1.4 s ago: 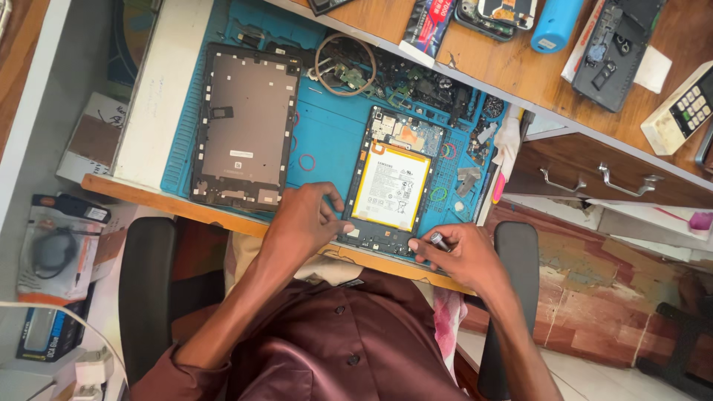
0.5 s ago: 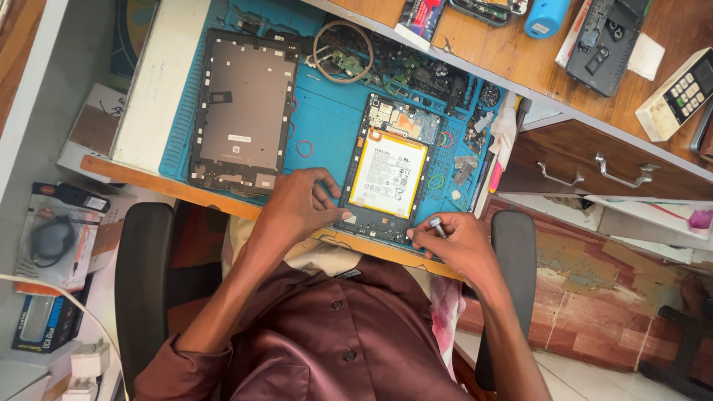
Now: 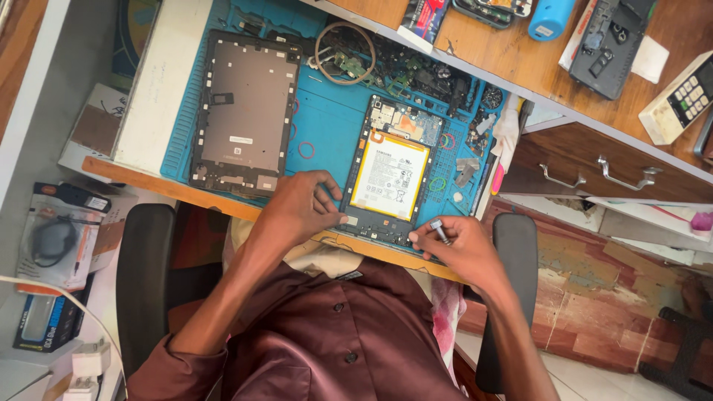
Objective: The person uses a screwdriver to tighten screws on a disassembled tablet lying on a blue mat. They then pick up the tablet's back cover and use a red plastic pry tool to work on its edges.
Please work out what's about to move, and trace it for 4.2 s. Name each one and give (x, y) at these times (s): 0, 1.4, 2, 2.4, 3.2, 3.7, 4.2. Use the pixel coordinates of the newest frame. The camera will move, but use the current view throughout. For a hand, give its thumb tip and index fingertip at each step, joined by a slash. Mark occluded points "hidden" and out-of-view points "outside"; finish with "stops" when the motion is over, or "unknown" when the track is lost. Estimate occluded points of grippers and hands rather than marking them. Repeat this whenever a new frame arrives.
left hand: (344, 219)/(335, 200) (353, 223)/(338, 204) (363, 232)/(333, 205) (365, 233)/(338, 199) (349, 214)/(338, 208) (342, 244)/(367, 228) (370, 260)/(388, 217)
right hand: (413, 240)/(414, 240) (391, 240)/(422, 243) (388, 243)/(421, 242) (387, 241)/(421, 240) (409, 236)/(415, 240) stops

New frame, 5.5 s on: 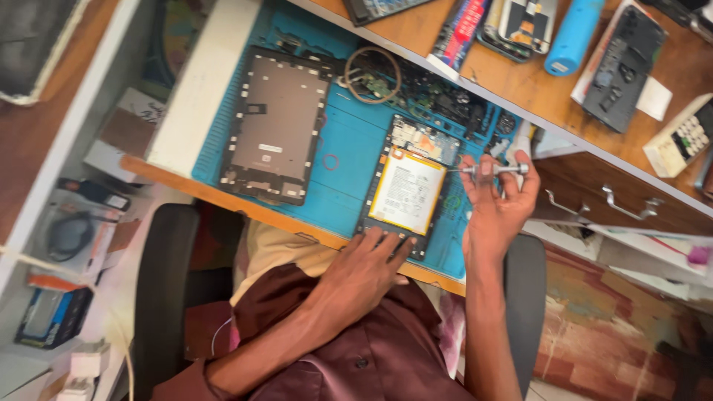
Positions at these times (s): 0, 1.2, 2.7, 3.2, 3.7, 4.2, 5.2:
silver precision screwdriver: (490, 169) (273, 96) (290, 105) (280, 107) (285, 110) (288, 151) (492, 170)
left hand: (405, 285)/(409, 239) (392, 267)/(408, 241) (390, 268)/(402, 249) (390, 265)/(406, 248) (390, 265)/(402, 247) (395, 267)/(401, 250) (385, 267)/(414, 236)
right hand: (484, 165)/(518, 151) (263, 100)/(273, 50) (290, 108)/(292, 61) (279, 108)/(286, 60) (283, 108)/(276, 67) (282, 123)/(264, 112) (502, 167)/(492, 163)

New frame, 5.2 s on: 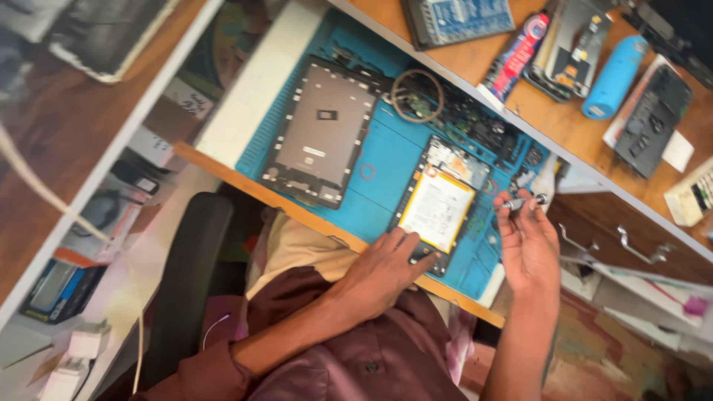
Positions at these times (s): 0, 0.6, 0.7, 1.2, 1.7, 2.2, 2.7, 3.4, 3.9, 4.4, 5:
silver precision screwdriver: (519, 203) (535, 214) (536, 215) (545, 219) (540, 220) (533, 217) (534, 218) (549, 216) (546, 225) (534, 225) (550, 215)
right hand: (531, 201)/(520, 195) (546, 211)/(534, 209) (548, 210)/(534, 210) (559, 216)/(545, 213) (540, 216)/(572, 210) (532, 211)/(566, 200) (536, 210)/(570, 201) (561, 211)/(548, 209) (537, 220)/(580, 218) (521, 216)/(575, 208) (551, 208)/(545, 207)

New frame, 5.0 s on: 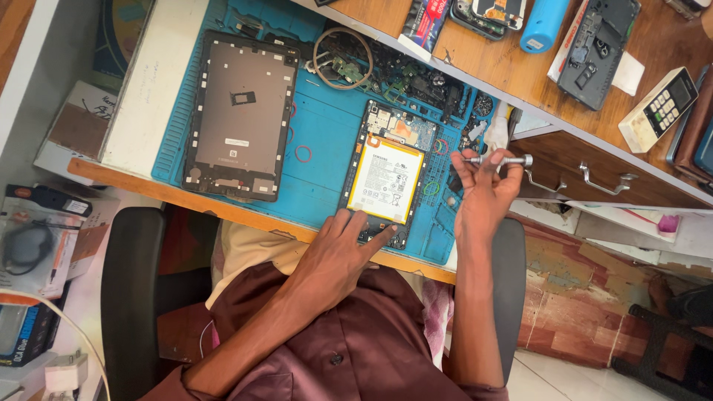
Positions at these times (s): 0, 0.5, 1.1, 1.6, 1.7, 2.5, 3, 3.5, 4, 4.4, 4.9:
silver precision screwdriver: (497, 160) (506, 163) (479, 182) (484, 179) (487, 179) (505, 169) (504, 170) (486, 174) (480, 176) (481, 178) (455, 205)
right hand: (496, 154)/(492, 153) (507, 156)/(504, 155) (466, 174)/(467, 169) (470, 173)/(475, 164) (476, 171)/(478, 163) (508, 160)/(498, 162) (510, 163)/(495, 158) (484, 166)/(524, 149) (479, 168)/(518, 149) (482, 171)/(519, 152) (451, 203)/(477, 175)

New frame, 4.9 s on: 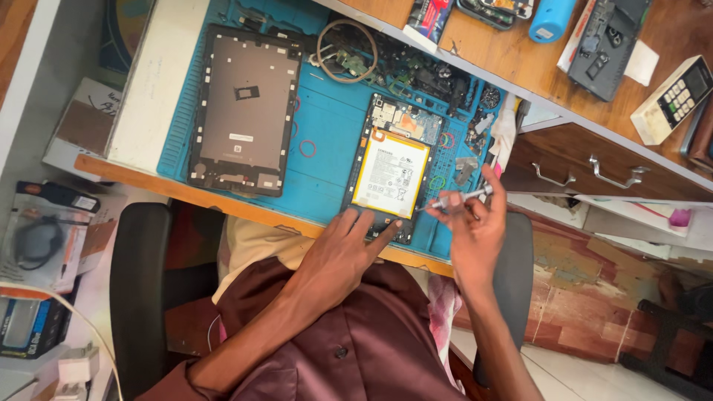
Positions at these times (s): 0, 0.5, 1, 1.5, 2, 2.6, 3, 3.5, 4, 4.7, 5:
silver precision screwdriver: (457, 199) (452, 219) (449, 217) (449, 216) (450, 217) (453, 219) (450, 220) (442, 223) (435, 227) stops
left hand: (357, 254)/(396, 221) (366, 262)/(392, 219) (365, 259)/(392, 219) (367, 258)/(397, 219) (367, 259)/(400, 219) (366, 257)/(402, 218) (363, 257)/(402, 219) (360, 258)/(389, 217) (366, 243)/(384, 220) (362, 224)/(383, 142) (362, 225)/(386, 147)
right hand: (452, 198)/(479, 169) (447, 216)/(480, 188) (442, 215)/(476, 185) (441, 215)/(476, 184) (441, 215)/(477, 184) (446, 217)/(486, 188) (442, 218)/(481, 188) (425, 239)/(427, 224) (439, 234)/(443, 208) (427, 236)/(437, 209) (441, 231)/(439, 210)

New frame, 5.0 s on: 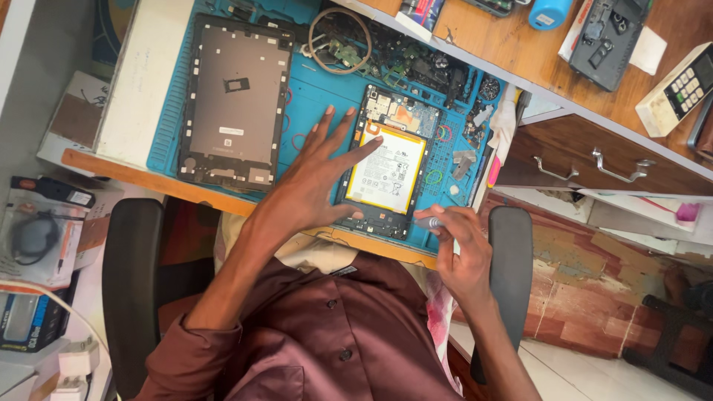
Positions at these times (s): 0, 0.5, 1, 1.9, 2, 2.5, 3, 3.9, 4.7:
silver precision screwdriver: (429, 223) (425, 224) (489, 164) (434, 202) (421, 209) (412, 215) (412, 215) hidden hidden
right hand: (438, 227)/(435, 205) (424, 228)/(430, 206) (475, 166)/(533, 141) (425, 207)/(457, 168) (408, 218)/(440, 174) (394, 228)/(432, 177) (392, 227)/(434, 179) (392, 252)/(385, 225) (405, 241)/(381, 221)

